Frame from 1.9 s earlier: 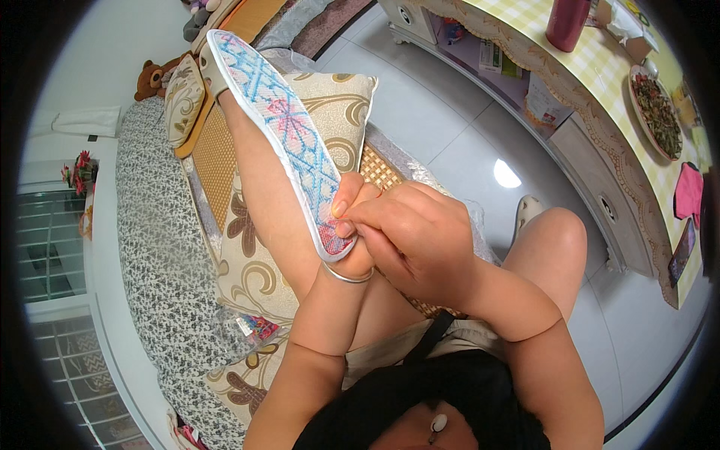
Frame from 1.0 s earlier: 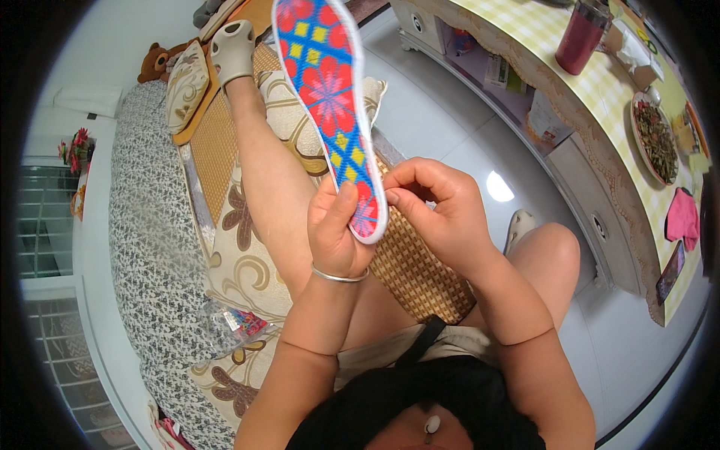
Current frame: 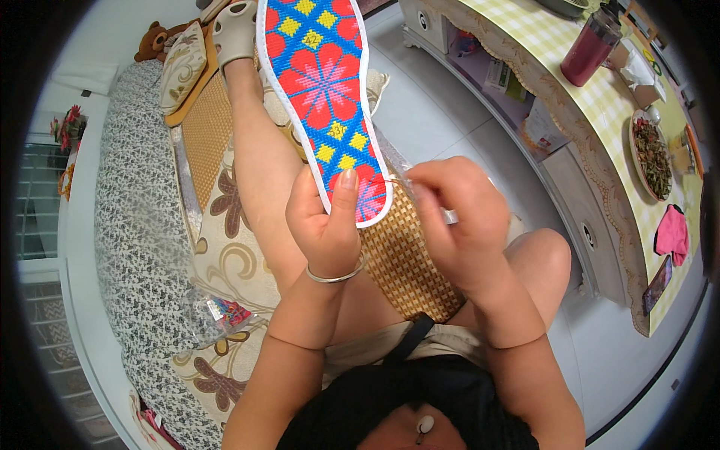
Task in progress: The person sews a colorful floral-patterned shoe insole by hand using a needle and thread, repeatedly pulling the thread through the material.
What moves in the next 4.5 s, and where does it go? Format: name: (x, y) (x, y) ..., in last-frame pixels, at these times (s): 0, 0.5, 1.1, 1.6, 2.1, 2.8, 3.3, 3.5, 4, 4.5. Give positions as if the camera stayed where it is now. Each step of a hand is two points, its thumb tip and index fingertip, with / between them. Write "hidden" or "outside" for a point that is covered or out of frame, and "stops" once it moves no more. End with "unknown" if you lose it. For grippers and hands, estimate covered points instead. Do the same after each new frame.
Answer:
colorful floral embroidered insole: (330, 107) (333, 106) (354, 110) (329, 105) (331, 105) (360, 113) (359, 107) (301, 96) (336, 104) (340, 101)
sewing needle with red thread: (394, 180) (377, 187) (383, 195) (390, 181) (383, 188) (384, 192) (382, 191) hidden hidden hidden
left hand: (346, 172)/(349, 159) (351, 176)/(350, 163) (371, 195)/(365, 192) (341, 174)/(348, 152) (349, 177)/(352, 156) (371, 194)/(366, 193) (370, 191)/(365, 188) (346, 176)/(345, 153) (367, 191)/(373, 163) (363, 179)/(374, 158)
right hand: (415, 190)/(417, 177) (396, 203)/(394, 190) (397, 205)/(394, 200) (408, 190)/(409, 183) (399, 199)/(398, 192) (396, 205)/(398, 199) (391, 198)/(402, 201) (429, 167)/(432, 156) (402, 166)/(394, 173) (411, 164)/(404, 169)

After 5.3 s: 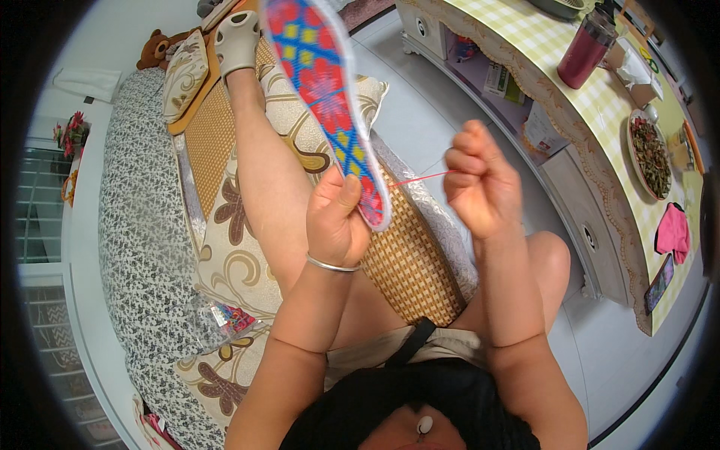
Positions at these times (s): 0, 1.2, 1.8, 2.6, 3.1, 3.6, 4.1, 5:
colorful floral embroidered insole: (333, 112) (333, 125) (358, 116) (353, 115) (326, 116) (329, 119) (352, 120) (304, 113)
sewing needle with red thread: (450, 172) (364, 205) (382, 205) (382, 191) (385, 186) (378, 190) (377, 195) hidden
left hand: (352, 175)/(359, 178) (360, 183)/(354, 197) (364, 189)/(373, 182) (362, 182)/(362, 180) (345, 177)/(344, 174) (347, 181)/(344, 178) (360, 193)/(355, 195) (351, 189)/(351, 161)
right hand: (484, 135)/(476, 131) (386, 216)/(383, 203) (391, 209)/(389, 196) (414, 210)/(416, 197) (412, 195)/(408, 185) (399, 198)/(391, 189) (394, 213)/(393, 203) (397, 187)/(386, 190)

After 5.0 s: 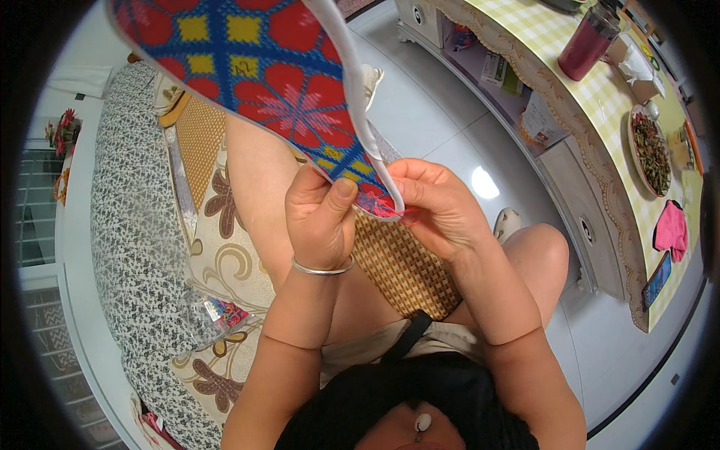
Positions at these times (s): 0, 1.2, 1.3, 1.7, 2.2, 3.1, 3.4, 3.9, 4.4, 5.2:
colorful floral embroidered insole: (290, 101) (345, 117) (344, 117) (345, 115) (351, 115) (332, 101) (326, 101) (305, 98) (311, 102) (330, 102)
sewing needle with red thread: hidden (360, 184) (360, 184) (361, 186) (360, 185) (372, 174) (375, 171) (516, 196) (373, 181) (380, 185)
left hand: (340, 181)/(341, 151) (343, 167)/(350, 174) (342, 168)/(350, 174) (337, 167)/(350, 175) (337, 172)/(351, 176) (342, 172)/(351, 160) (343, 171)/(347, 162) (328, 163)/(332, 165) (332, 170)/(335, 171) (349, 178)/(343, 183)
right hand: (390, 179)/(378, 182) (379, 193)/(372, 184) (379, 192)/(375, 182) (379, 199)/(384, 192) (380, 189)/(376, 178) (383, 176)/(377, 170) (398, 169)/(399, 153) (586, 203)/(587, 195) (387, 193)/(385, 183) (397, 188)/(400, 183)

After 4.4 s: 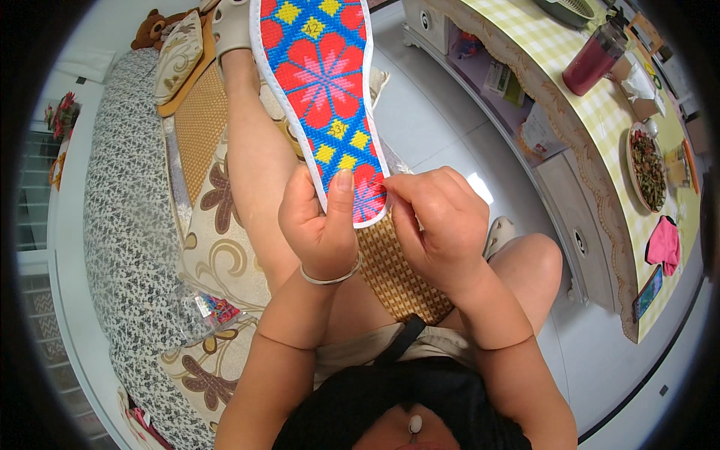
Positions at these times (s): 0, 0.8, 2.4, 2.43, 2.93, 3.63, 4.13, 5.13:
colorful floral embroidered insole: (326, 99) (344, 101) (364, 109) (365, 108) (332, 96) (337, 110) (335, 110) (367, 100)
sewing needle with red thread: (381, 183) (389, 187) (420, 173) (422, 166) (469, 160) (361, 204) (360, 207) (375, 199)
left hand: (342, 169)/(345, 171) (358, 179)/(351, 183) (367, 182)/(377, 154) (364, 179)/(375, 152) (342, 160)/(360, 160) (356, 185)/(354, 196) (356, 186)/(358, 197) (356, 171)/(368, 161)
right hand: (396, 195)/(395, 186) (406, 191)/(410, 187) (427, 154)/(419, 156) (432, 151)/(423, 152) (497, 136)/(495, 126) (386, 212)/(383, 208) (388, 214)/(384, 211) (393, 184)/(382, 177)

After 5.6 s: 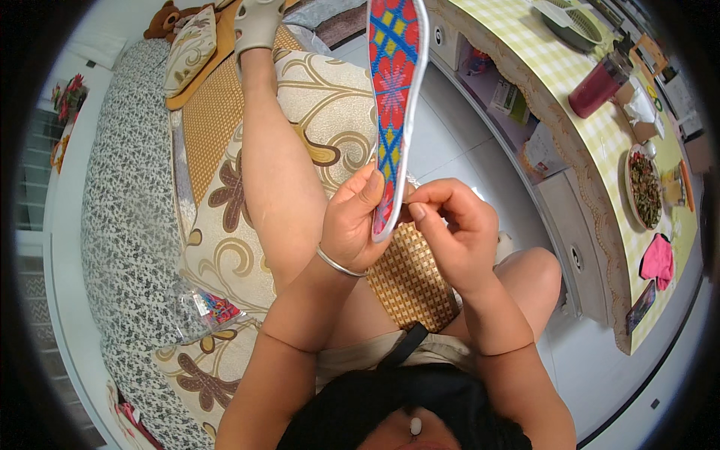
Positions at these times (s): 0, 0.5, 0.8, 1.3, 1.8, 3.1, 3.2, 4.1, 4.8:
colorful floral embroidered insole: (394, 110) (374, 111) (380, 112) (376, 114) (380, 113) (363, 101) (372, 103) (385, 110) (375, 104)
sewing needle with red thread: (405, 204) (393, 208) (394, 208) (390, 211) (392, 206) (525, 193) (536, 193) (411, 197) (415, 191)
left hand: (377, 168)/(392, 182) (384, 185)/(379, 197) (383, 191)/(382, 198) (386, 192)/(385, 199) (386, 179)/(388, 195) (372, 169)/(375, 171) (373, 169)/(376, 170) (386, 185)/(380, 189) (378, 181)/(375, 177)
right hand: (415, 209)/(413, 198) (408, 219)/(410, 215) (404, 227)/(415, 215) (407, 223)/(411, 217) (410, 215)/(412, 207) (570, 203)/(563, 199) (573, 204)/(577, 193) (424, 211)/(424, 200) (432, 195)/(439, 188)

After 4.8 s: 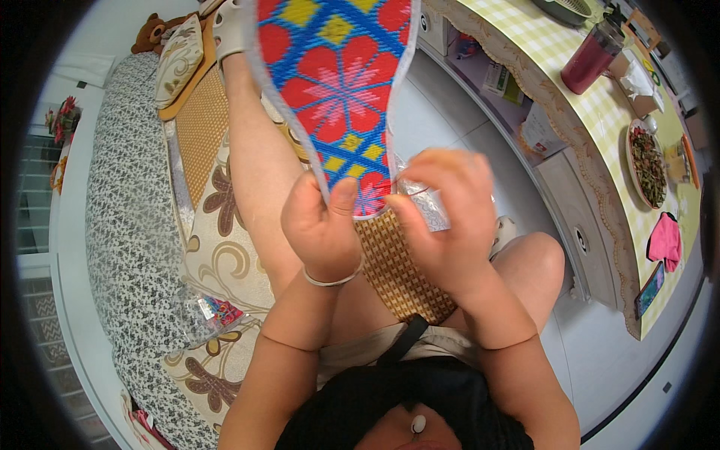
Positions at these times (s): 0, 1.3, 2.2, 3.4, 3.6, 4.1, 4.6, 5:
colorful floral embroidered insole: (341, 99) (349, 102) (351, 113) (351, 113) (369, 103) (357, 103) (350, 100) (340, 95)
sewing needle with red thread: (388, 184) (405, 166) (364, 198) (363, 200) (368, 194) (380, 181) (390, 169) (515, 179)
left hand: (350, 177)/(348, 173) (354, 172)/(360, 165) (361, 169)/(357, 189) (354, 170)/(356, 191) (345, 166)/(371, 166) (356, 175)/(365, 164) (362, 174)/(367, 162) (357, 170)/(360, 166)
right hand: (407, 187)/(413, 178) (418, 161)/(411, 159) (388, 215)/(386, 199) (382, 221)/(385, 202) (393, 197)/(390, 185) (390, 183)/(382, 174) (402, 177)/(407, 153) (562, 178)/(561, 167)

